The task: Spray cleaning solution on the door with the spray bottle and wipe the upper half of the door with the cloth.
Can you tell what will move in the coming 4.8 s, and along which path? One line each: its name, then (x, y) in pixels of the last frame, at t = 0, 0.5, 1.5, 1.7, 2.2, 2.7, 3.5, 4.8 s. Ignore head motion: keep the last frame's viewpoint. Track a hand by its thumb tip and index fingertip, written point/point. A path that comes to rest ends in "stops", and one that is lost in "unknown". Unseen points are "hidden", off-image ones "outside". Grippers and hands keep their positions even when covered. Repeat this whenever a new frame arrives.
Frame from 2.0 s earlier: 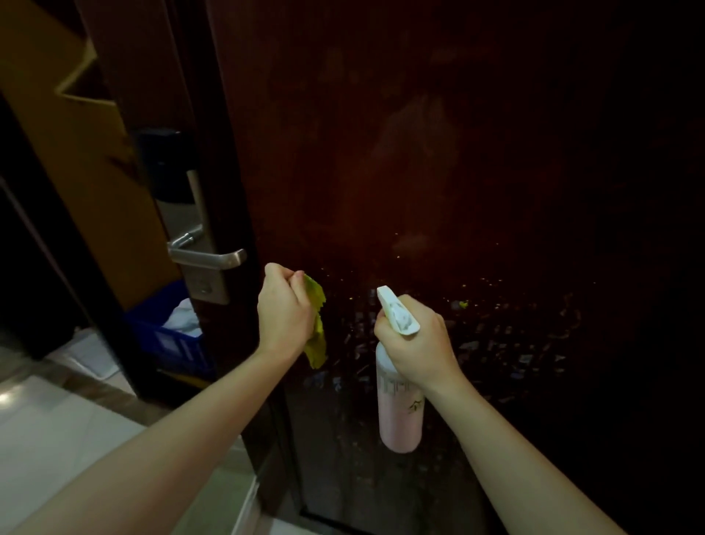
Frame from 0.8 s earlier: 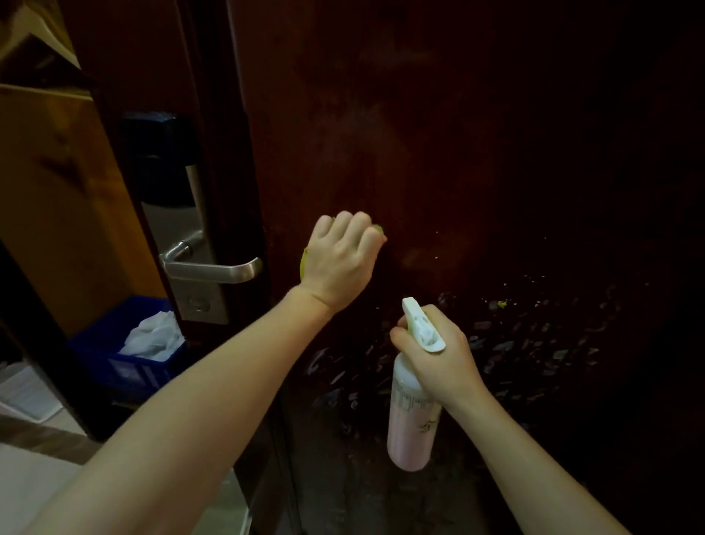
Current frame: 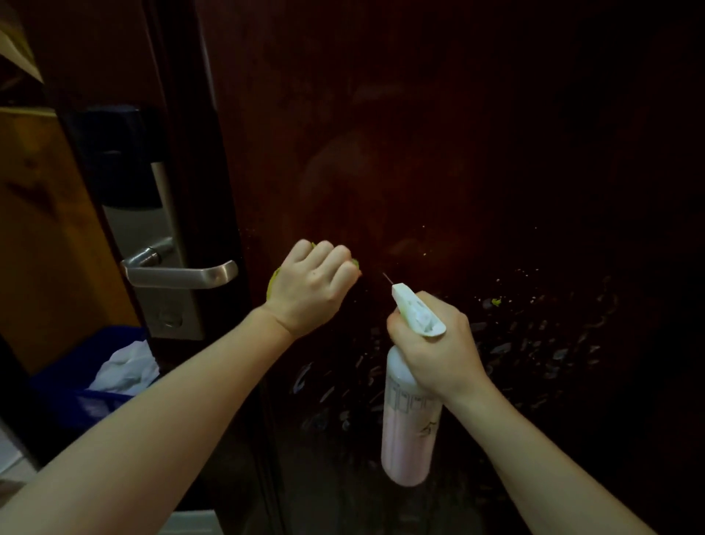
white spray bottle with pink liquid: (412, 397) (416, 429) (407, 420) (416, 415) (422, 418) (438, 409) (474, 426) (534, 430)
yellow-green cloth: (272, 285) (284, 306) (304, 343) hidden hidden hidden (357, 278) (421, 257)
left hand: (353, 257)/(344, 269) (341, 245)/(333, 254) (379, 319)/(373, 320) (378, 272)/(371, 270) (420, 296)/(413, 293) (445, 268)/(438, 259) (438, 250)/(432, 240) (517, 231)/(512, 217)
right hand: (391, 313)/(413, 336) (394, 334)/(413, 351) (412, 339)/(407, 347) (429, 340)/(423, 334) (445, 339)/(443, 349) (475, 330)/(474, 332) (497, 352)/(489, 352) (553, 363)/(548, 353)

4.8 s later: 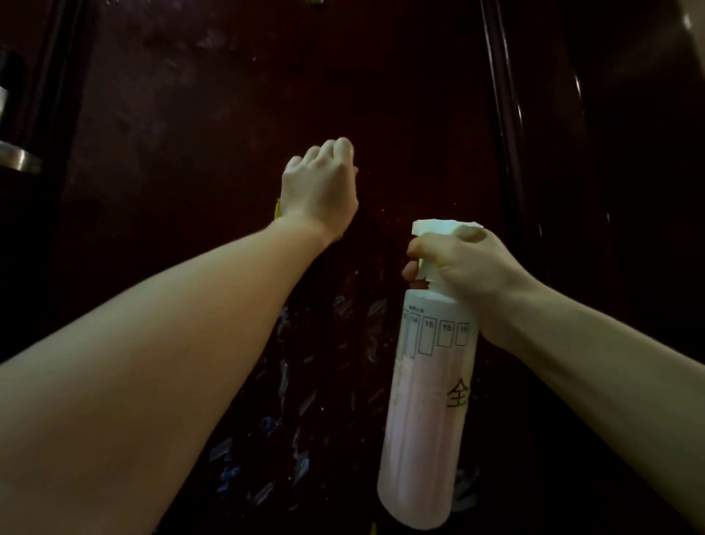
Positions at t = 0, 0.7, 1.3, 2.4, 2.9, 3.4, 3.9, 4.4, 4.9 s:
white spray bottle with pink liquid: (432, 375) (486, 383) (517, 386) (419, 505) outside (207, 519) (226, 510) (244, 503) (276, 508)
yellow-green cloth: (278, 207) (343, 231) (388, 223) (307, 260) (50, 408) (78, 411) (76, 339) (183, 322) (116, 333)
left hand: (350, 160)/(345, 156) (437, 224)/(434, 215) (482, 234)/(479, 225) (316, 177)/(314, 192) (75, 294)/(63, 302) (79, 293)/(67, 296) (188, 284)/(180, 289) (168, 231)/(165, 240) (205, 259)/(201, 266)
right hand: (405, 243)/(404, 249) (456, 253)/(454, 258) (493, 260)/(489, 269) (376, 347)/(380, 360) (210, 382)/(232, 388) (187, 345)/(191, 358) (201, 335)/(207, 355) (209, 346)/(214, 359) (254, 351)/(253, 362)

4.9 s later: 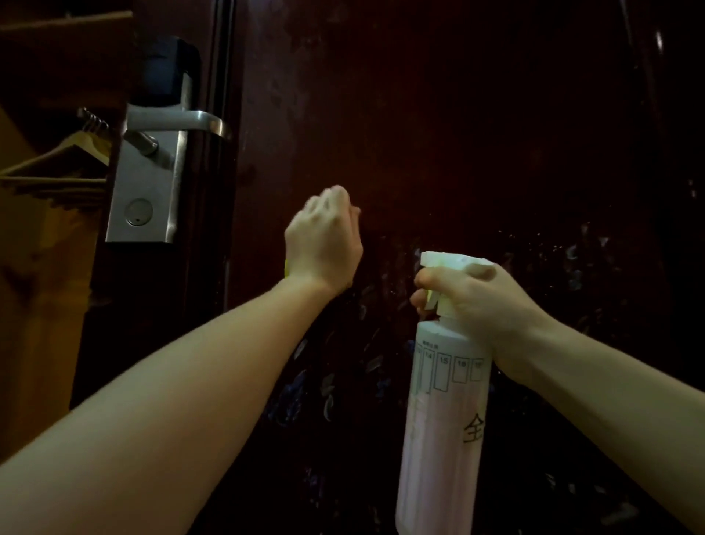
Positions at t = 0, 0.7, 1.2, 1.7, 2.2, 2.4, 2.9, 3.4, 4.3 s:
white spray bottle with pink liquid: (446, 399) (485, 395) (509, 394) (538, 403) (556, 399) (567, 404) (574, 399) (602, 402) (620, 406)
yellow-green cloth: (286, 268) (325, 243) (350, 252) (373, 242) (391, 256) (390, 261) (391, 271) (391, 270) (428, 269)
left hand: (352, 207)/(347, 213) (408, 208)/(402, 210) (424, 201)/(418, 207) (452, 199)/(444, 201) (473, 213)/(465, 216) (471, 218)/(464, 219) (470, 226)/(462, 231) (472, 225)/(463, 229) (509, 214)/(500, 221)
right hand: (414, 274)/(411, 285) (452, 267)/(450, 283) (482, 268)/(478, 287) (503, 275)/(498, 290) (527, 267)/(524, 288) (543, 272)/(539, 287) (550, 263)/(543, 277) (567, 265)/(561, 279) (608, 278)/(602, 293)

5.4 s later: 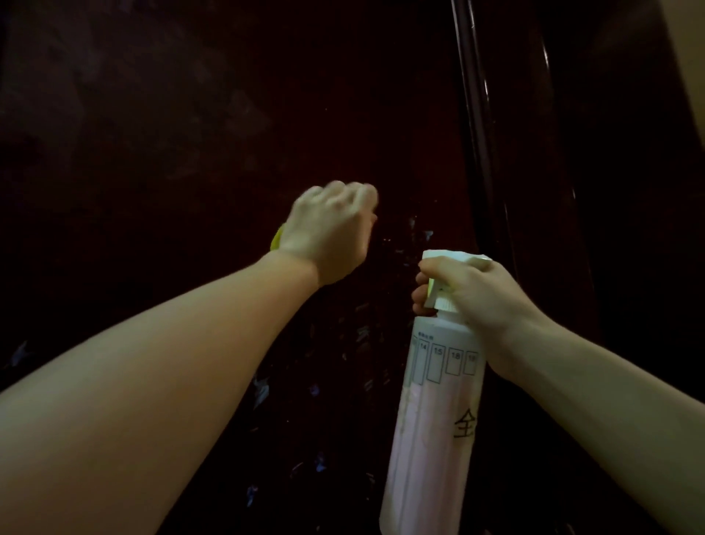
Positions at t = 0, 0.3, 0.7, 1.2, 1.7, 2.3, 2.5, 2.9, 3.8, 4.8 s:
white spray bottle with pink liquid: (438, 397) (444, 400) (461, 384) (465, 372) (490, 397) (499, 393) (503, 405) (478, 442) outside outside
yellow-green cloth: (277, 238) (305, 275) (298, 255) (298, 255) (361, 236) (360, 210) (371, 248) (405, 317) (58, 441) outside
left hand: (372, 211)/(366, 206) (403, 286)/(399, 276) (380, 205)/(374, 209) (383, 205)/(375, 207) (454, 237)/(452, 225) (446, 181)/(439, 175) (470, 258)/(466, 247) (454, 239)/(448, 244) (44, 325)/(42, 337) outside
right hand: (416, 264)/(411, 278) (428, 268)/(424, 281) (435, 252)/(431, 265) (437, 243)/(436, 255) (458, 272)/(454, 282) (464, 282)/(462, 294) (476, 285)/(472, 288) (452, 317)/(451, 327) (179, 398)/(194, 399) (11, 387)/(40, 415)

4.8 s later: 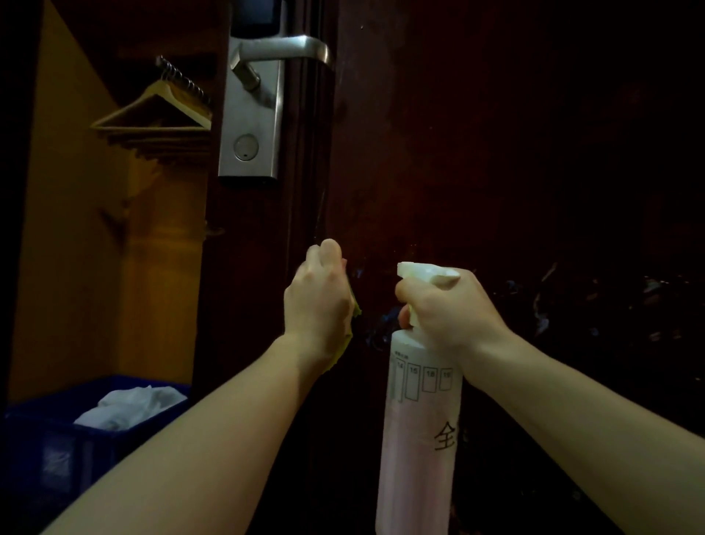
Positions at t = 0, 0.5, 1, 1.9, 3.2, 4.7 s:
white spray bottle with pink liquid: (423, 406) (429, 420) (461, 422) (486, 445) (477, 438) (517, 434)
yellow-green cloth: (348, 322) (342, 333) (342, 337) (340, 344) (317, 296) (356, 301)
left hand: (336, 259)/(338, 270) (337, 253)/(336, 264) (333, 255)/(337, 261) (331, 258)/(335, 258) (391, 247)/(386, 255) (424, 257)/(426, 260)
right hand: (396, 284)/(403, 307) (399, 291)/(404, 312) (430, 293)/(441, 311) (443, 317)/(451, 339) (444, 320)/(444, 334) (490, 317)/(493, 340)

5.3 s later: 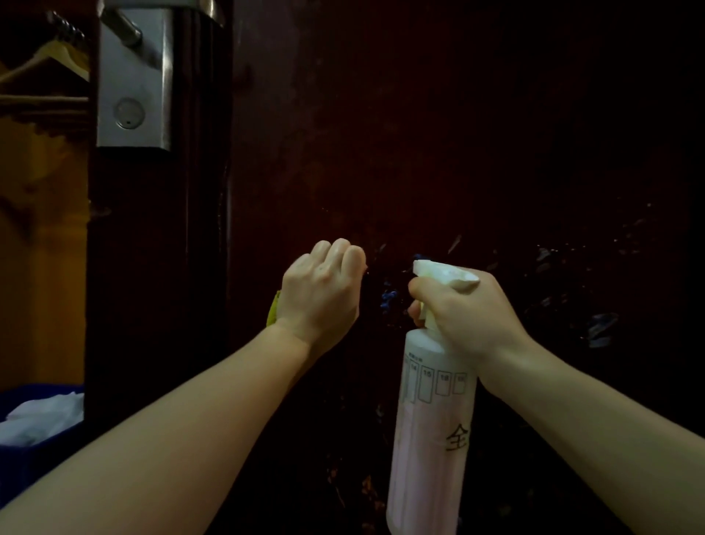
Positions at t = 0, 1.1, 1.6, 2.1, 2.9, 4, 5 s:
white spray bottle with pink liquid: (435, 404) (445, 418) (450, 415) (464, 397) (489, 410) (510, 386) (552, 401)
yellow-green cloth: (273, 309) (275, 287) (305, 328) (307, 261) (333, 275) (346, 296) (362, 313)
left hand: (348, 265)/(348, 273) (342, 227)/(338, 234) (398, 326)/(395, 327) (374, 195)/(368, 205) (402, 214)/(398, 222) (410, 228)/(406, 239) (444, 276)/(438, 283)
right hand: (410, 283)/(415, 300) (407, 306)/(412, 326) (432, 308)/(434, 320) (442, 289)/(452, 313) (457, 298)/(456, 306) (477, 265)/(479, 286) (520, 284)/(518, 294)

